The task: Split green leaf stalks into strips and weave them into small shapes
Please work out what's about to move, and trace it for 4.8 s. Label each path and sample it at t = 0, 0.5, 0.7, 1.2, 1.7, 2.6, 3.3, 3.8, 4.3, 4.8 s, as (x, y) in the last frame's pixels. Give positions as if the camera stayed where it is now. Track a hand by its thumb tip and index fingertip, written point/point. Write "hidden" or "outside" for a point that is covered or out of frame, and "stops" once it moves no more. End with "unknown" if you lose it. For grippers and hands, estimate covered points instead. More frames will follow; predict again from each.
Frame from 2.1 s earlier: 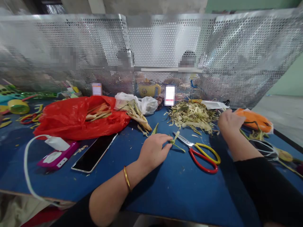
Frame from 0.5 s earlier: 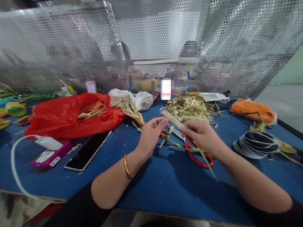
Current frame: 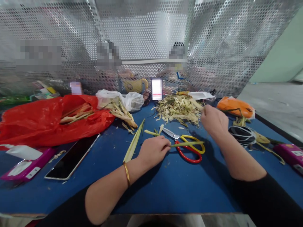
red and yellow scissors: (186, 144) (186, 144) (186, 144) (186, 144) (186, 144) (186, 144) (186, 144) (186, 144) (181, 141) (178, 130)
tapered green leaf: (185, 144) (172, 123) (162, 117) (154, 124) (155, 125) (166, 133) (165, 136) (164, 132) (155, 126) (147, 120)
long pale leaf strip: (195, 123) (211, 118) stops
left hand: (168, 147)/(170, 148) (160, 126)/(158, 133) (158, 121)/(157, 123) (165, 129)/(162, 136) (162, 130)/(160, 135) (163, 135)/(165, 136) (167, 132)/(166, 138) (167, 132)/(163, 139) (159, 125)/(155, 131) (151, 120)/(149, 126)
right hand: (200, 112)/(200, 113) (185, 122)/(181, 125) (175, 126)/(176, 133) (167, 133)/(172, 141) (165, 135)/(168, 137) (169, 132)/(171, 134) (169, 130)/(175, 142) (174, 133)/(177, 139) (190, 145)/(182, 136) (175, 141)/(173, 126)

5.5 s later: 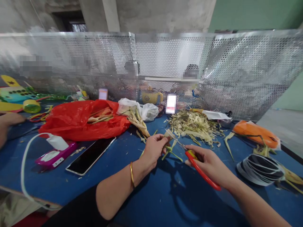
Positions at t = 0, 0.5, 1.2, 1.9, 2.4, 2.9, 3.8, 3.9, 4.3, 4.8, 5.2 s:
red and yellow scissors: (192, 158) (193, 157) (194, 155) (194, 154) (201, 157) stops
tapered green leaf: (168, 136) (168, 135) (167, 135) (171, 147) (171, 161) (178, 162) (176, 175) (177, 172) (176, 176) (176, 163) (177, 176)
narrow leaf shred: hidden hidden hidden hidden hidden hidden hidden hidden (180, 159) outside hidden
left hand: (171, 137)/(169, 141) (171, 136)/(168, 140) (171, 136)/(168, 140) (178, 143)/(177, 144) (183, 147)/(177, 150) (180, 148)/(181, 152) (184, 148)/(178, 156) (184, 148)/(181, 156) (178, 144)/(175, 150) (172, 140)/(171, 143) (184, 151)/(178, 142)
right hand: (184, 162)/(181, 150) (186, 162)/(183, 159) (187, 156)/(185, 148) (186, 146)/(189, 146) (177, 142)/(180, 148) (183, 146)/(186, 148) (180, 152)/(184, 157) (180, 151)/(186, 156) (182, 158)/(188, 162) outside/(254, 184) (204, 132)/(209, 130)

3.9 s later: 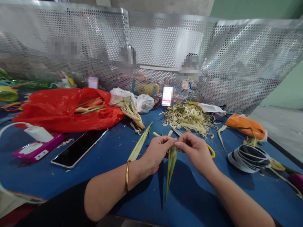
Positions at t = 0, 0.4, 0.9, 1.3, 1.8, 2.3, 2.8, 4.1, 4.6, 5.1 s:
tapered green leaf: (171, 163) (171, 166) (171, 153) (172, 166) (169, 166) (176, 153) (178, 147) (172, 163) (176, 166) (175, 165)
narrow leaf shred: hidden (175, 150) (297, 187) hidden hidden hidden hidden hidden hidden hidden
left hand: (180, 139)/(176, 147) (174, 135)/(171, 141) (168, 131)/(166, 134) (179, 142)/(173, 133) (181, 150)/(176, 143) (177, 147)/(175, 154) (188, 157)/(186, 150) (178, 141)/(175, 144) (180, 143)/(178, 147) (179, 144)/(178, 146)
right hand: (176, 142)/(181, 147) (177, 148)/(183, 153) outside/(247, 172) (201, 123)/(205, 121) (177, 141)/(181, 149) (180, 148)/(181, 153) (181, 145)/(185, 151) (176, 143)/(180, 145) (177, 141)/(180, 144) (177, 141)/(181, 145)

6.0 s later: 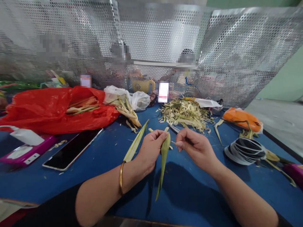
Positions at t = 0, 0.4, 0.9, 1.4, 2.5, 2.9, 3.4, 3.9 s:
tapered green leaf: (164, 158) (164, 151) (158, 148) (158, 151) (173, 145) (172, 155) (194, 129) (165, 124)
thin leaf fiber: (174, 143) (169, 147) (168, 161) hidden hidden hidden hidden hidden
left hand: (171, 133)/(167, 137) (167, 130)/(165, 137) (157, 124)/(158, 128) (162, 126)/(162, 130) (180, 142)/(174, 148) (183, 148)/(175, 151) (172, 132)/(171, 138) (175, 135)/(172, 142)
right hand: (176, 142)/(180, 148) (174, 137)/(178, 143) (182, 170)/(186, 171) (202, 120)/(206, 114) (177, 136)/(183, 139) (181, 134)/(181, 138) (210, 129)/(210, 127) (174, 144)/(169, 145)

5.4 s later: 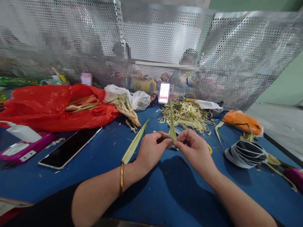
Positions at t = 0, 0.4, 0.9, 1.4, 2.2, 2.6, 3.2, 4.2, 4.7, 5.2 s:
right hand: (174, 142)/(178, 142) (176, 141)/(181, 140) (177, 143)/(170, 142) (176, 141)/(172, 144) (175, 141)/(177, 144) (176, 140)/(179, 144) (175, 140)/(181, 142) (174, 141)/(178, 141) (177, 142)/(171, 144) (177, 141)/(177, 143)

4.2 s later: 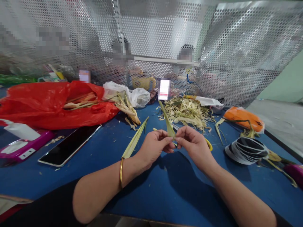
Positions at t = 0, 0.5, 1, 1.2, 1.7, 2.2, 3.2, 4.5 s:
left hand: (174, 138)/(171, 139) (172, 140)/(171, 140) (175, 137)/(174, 142) (175, 138)/(174, 143) (177, 141)/(174, 146) (173, 135)/(172, 142) stops
right hand: (174, 138)/(178, 138) (177, 139)/(171, 141) (177, 138)/(177, 140) (177, 138)/(178, 141) (177, 138)/(179, 140) (178, 136)/(173, 138) (178, 137)/(172, 138) (175, 135)/(180, 132)

